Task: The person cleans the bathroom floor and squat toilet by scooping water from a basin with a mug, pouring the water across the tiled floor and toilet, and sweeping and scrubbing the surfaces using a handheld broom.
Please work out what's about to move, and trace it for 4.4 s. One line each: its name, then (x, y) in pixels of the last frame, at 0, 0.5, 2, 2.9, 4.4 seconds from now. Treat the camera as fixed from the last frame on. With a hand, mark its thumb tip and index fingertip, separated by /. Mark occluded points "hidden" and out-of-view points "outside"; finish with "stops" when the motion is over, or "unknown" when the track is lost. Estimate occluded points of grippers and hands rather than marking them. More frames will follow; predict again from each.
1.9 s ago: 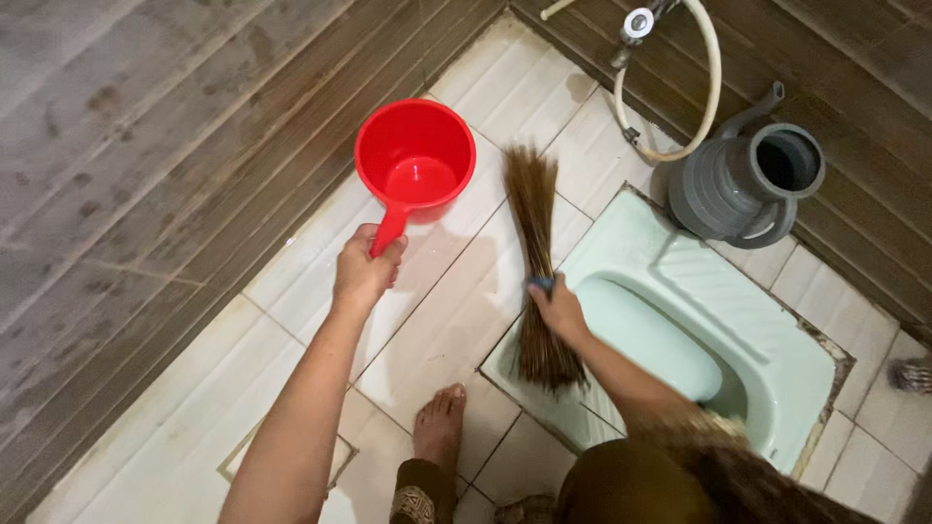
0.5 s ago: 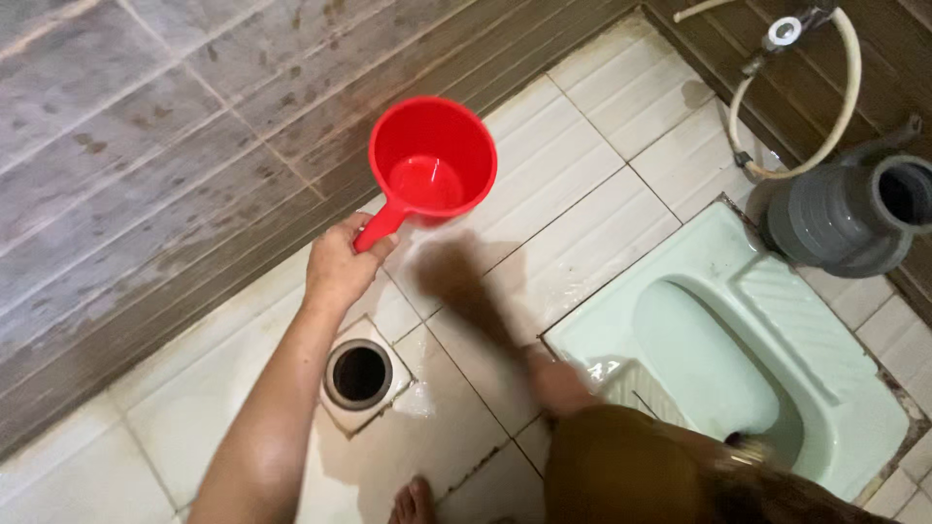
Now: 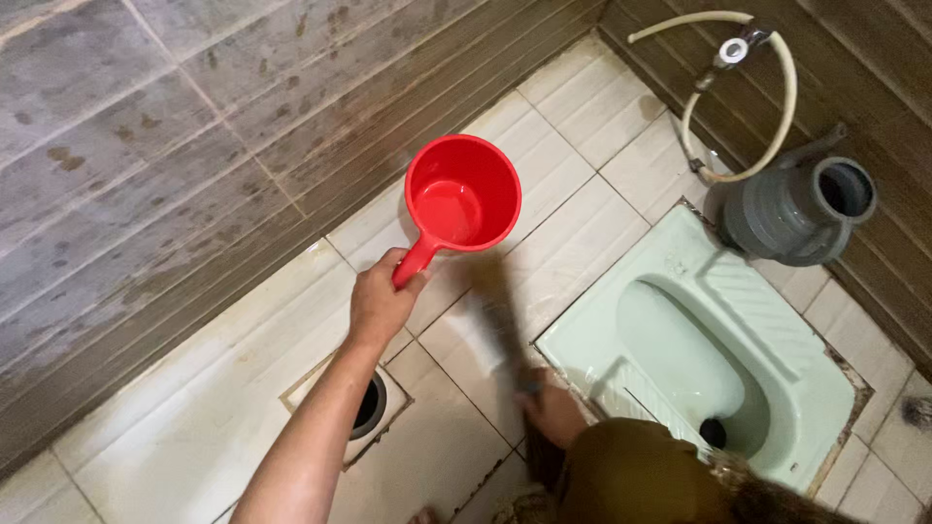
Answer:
red plastic mug: (462, 194) (480, 188) (460, 277) outside outside
brown stick hand broom with blue band: (521, 371) (542, 294) (560, 317) (548, 301) (548, 301)
left hand: (429, 270)/(413, 258) (446, 262)/(432, 253) (458, 356)/(461, 357) outside outside
right hand: (525, 390)/(544, 376) (544, 303)/(567, 292) (542, 318)/(555, 313) outside outside

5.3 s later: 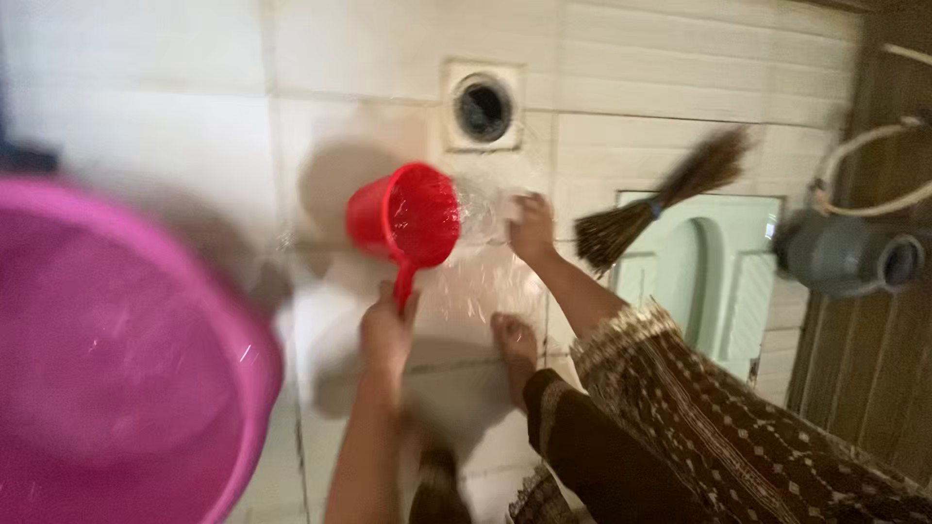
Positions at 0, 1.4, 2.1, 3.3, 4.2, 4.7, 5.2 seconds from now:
red plastic mug: (406, 215) (503, 116) (505, 39) outside outside outside outside
brown stick hand broom with blue band: (660, 202) (627, 220) (630, 150) outside outside outside outside
left hand: (413, 292)/(397, 294) (482, 164)/(473, 171) (484, 103)/(473, 107) outside outside unknown
right hand: (514, 219)/(520, 196) (640, 251)/(654, 209) (547, 107)/(538, 76) outside outside outside outside

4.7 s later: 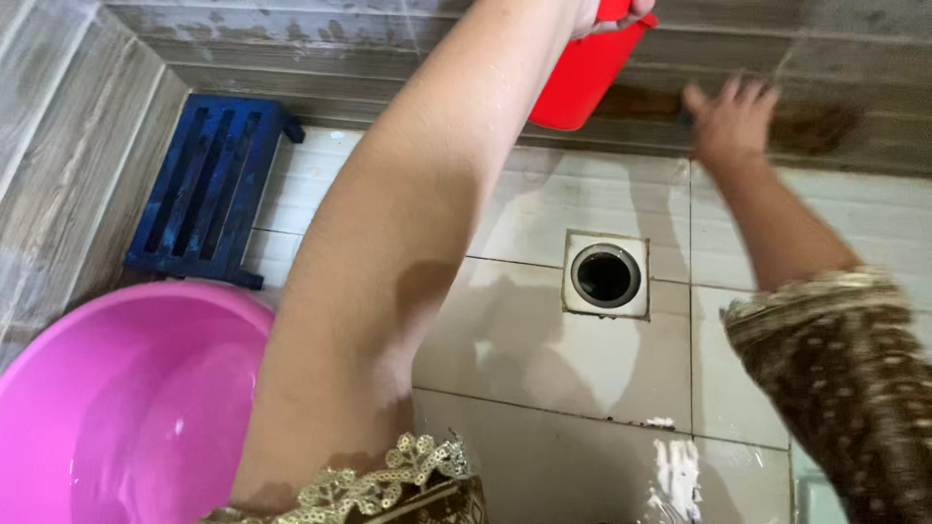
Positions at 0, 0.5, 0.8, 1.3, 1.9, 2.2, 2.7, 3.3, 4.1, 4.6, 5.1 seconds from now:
red plastic mug: (527, 49) (557, 68) (577, 80) (537, 105) (680, 7) (731, 20) (840, 27) (697, 140) (810, 73) (665, 272) outside
brown stick hand broom with blue band: (696, 111) (753, 118) (708, 180) (678, 261) (574, 110) (603, 90) (695, 92) (819, 226) (803, 248) stops
right hand: (715, 130)/(698, 88) (772, 139)/(768, 102) (722, 199)/(727, 171) (651, 249)/(643, 250) (589, 109)/(604, 114) (620, 86)/(631, 97) (725, 83)/(733, 95) (767, 213)/(807, 229) (900, 28)/(907, 24) (699, 282)/(721, 277) outside

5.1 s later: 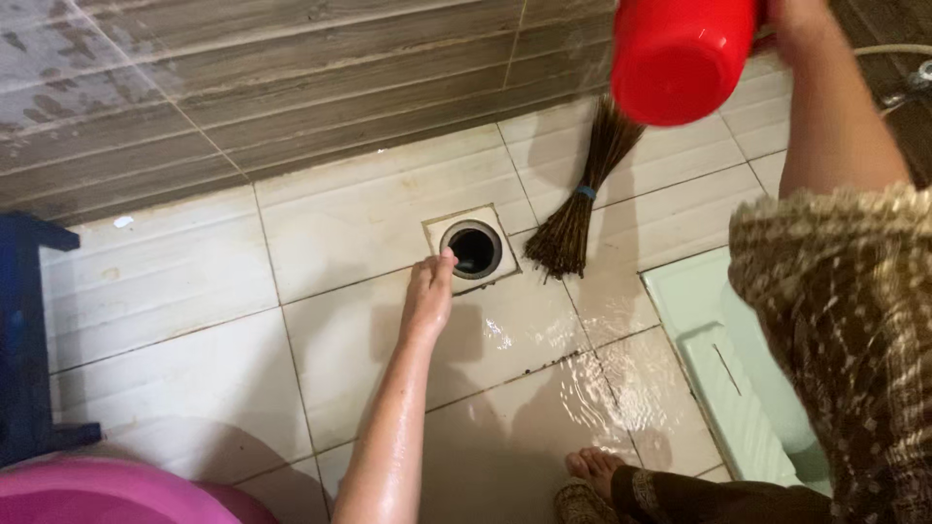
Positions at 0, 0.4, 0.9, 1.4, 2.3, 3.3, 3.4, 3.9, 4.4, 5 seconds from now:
red plastic mug: (681, 55) (473, 230) (491, 171) (347, 194) (414, 232) (324, 320) (328, 318) (344, 322) (245, 325) (20, 378)
brown stick hand broom with blue band: (587, 189) (587, 189) (601, 168) (553, 56) (545, 23) (321, 79) (409, 92) (452, 207) (417, 305) (362, 374)
left hand: (445, 248)/(453, 260) (491, 262)/(496, 267) (497, 221)/(494, 225) (364, 257)/(366, 255) (409, 285)/(409, 277) (306, 381)/(299, 390) (310, 379)/(305, 387) (323, 377)/(323, 382) (270, 385)/(277, 378) (163, 458)/(173, 449)
right hand: outside/(719, 5) (512, 250)/(514, 217) (578, 180)/(588, 179) (547, 39)/(555, 50) (519, 23)/(520, 33) (347, 27)/(356, 43) (377, 86)/(400, 103) (431, 211)/(430, 220) (439, 332)/(448, 297) (140, 390)/(152, 376)

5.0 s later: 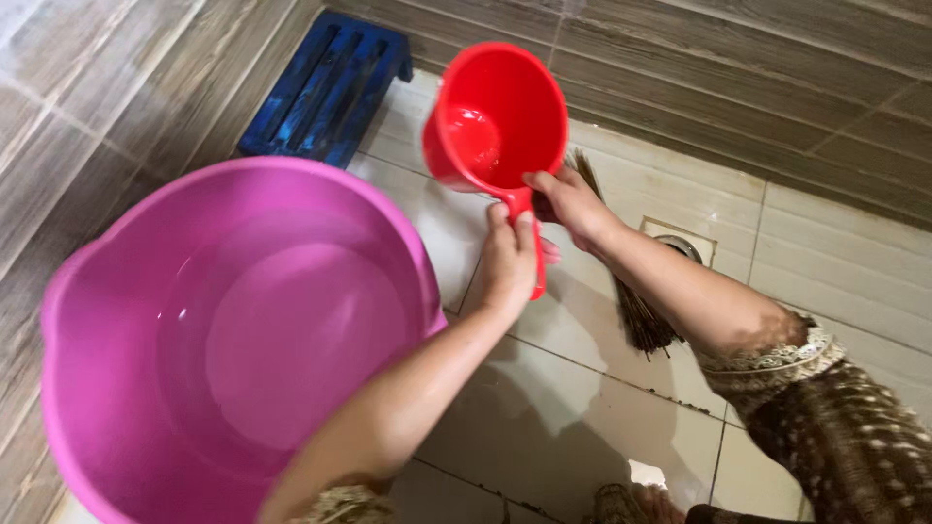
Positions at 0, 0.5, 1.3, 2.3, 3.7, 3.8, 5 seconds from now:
red plastic mug: (497, 121) (290, 270) (301, 372) (318, 188) (518, 29) (539, 4) outside
brown stick hand broom with blue band: (623, 277) (623, 277) (623, 277) (623, 277) (655, 136) (731, 20) (663, 23)
left hand: (523, 218)/(521, 219) (385, 291)/(384, 289) (343, 417)/(337, 403) (432, 217)/(423, 248) (586, 20)/(588, 23) outside outside
right hand: (529, 173)/(521, 175) (341, 260)/(358, 248) (334, 355)/(336, 324) (393, 187)/(384, 162) (651, 147)/(630, 114) (675, 56)/(643, 9) (622, 20)/outside

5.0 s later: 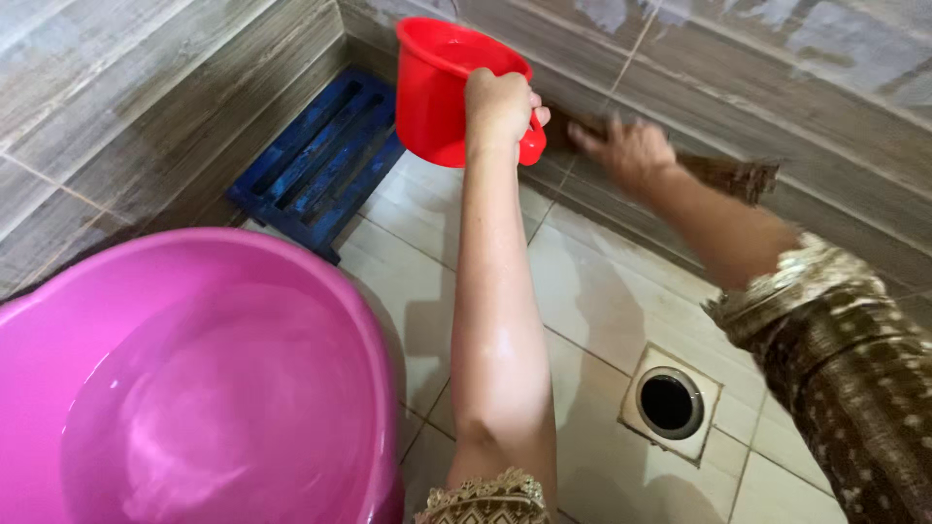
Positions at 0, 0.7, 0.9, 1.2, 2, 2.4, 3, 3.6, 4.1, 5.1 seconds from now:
red plastic mug: (451, 92) (391, 78) (336, 19) (322, 12) (461, 70) (550, 85) (672, 139) (852, 286) (875, 283) outside
brown stick hand broom with blue band: (655, 157) (562, 102) (551, 81) (532, 46) (709, 102) (792, 164) (860, 337) (878, 454) (916, 513) outside
left hand: (515, 90)/(514, 81) (470, 78)/(472, 89) (441, 1)/(427, 9) outside (536, 96)/(530, 86) (644, 118)/(638, 125) (715, 188)/(722, 179) (839, 314)/(835, 307) (896, 335)/(896, 334) outside
right hand: (616, 143)/(569, 103) (515, 88)/(512, 71) (490, 69)/(487, 62) (461, 41)/(465, 38) (710, 118)/(655, 84) (771, 173)/(725, 123) (829, 335)/(796, 289) (836, 458)/(866, 413) (831, 460)/(840, 427) outside

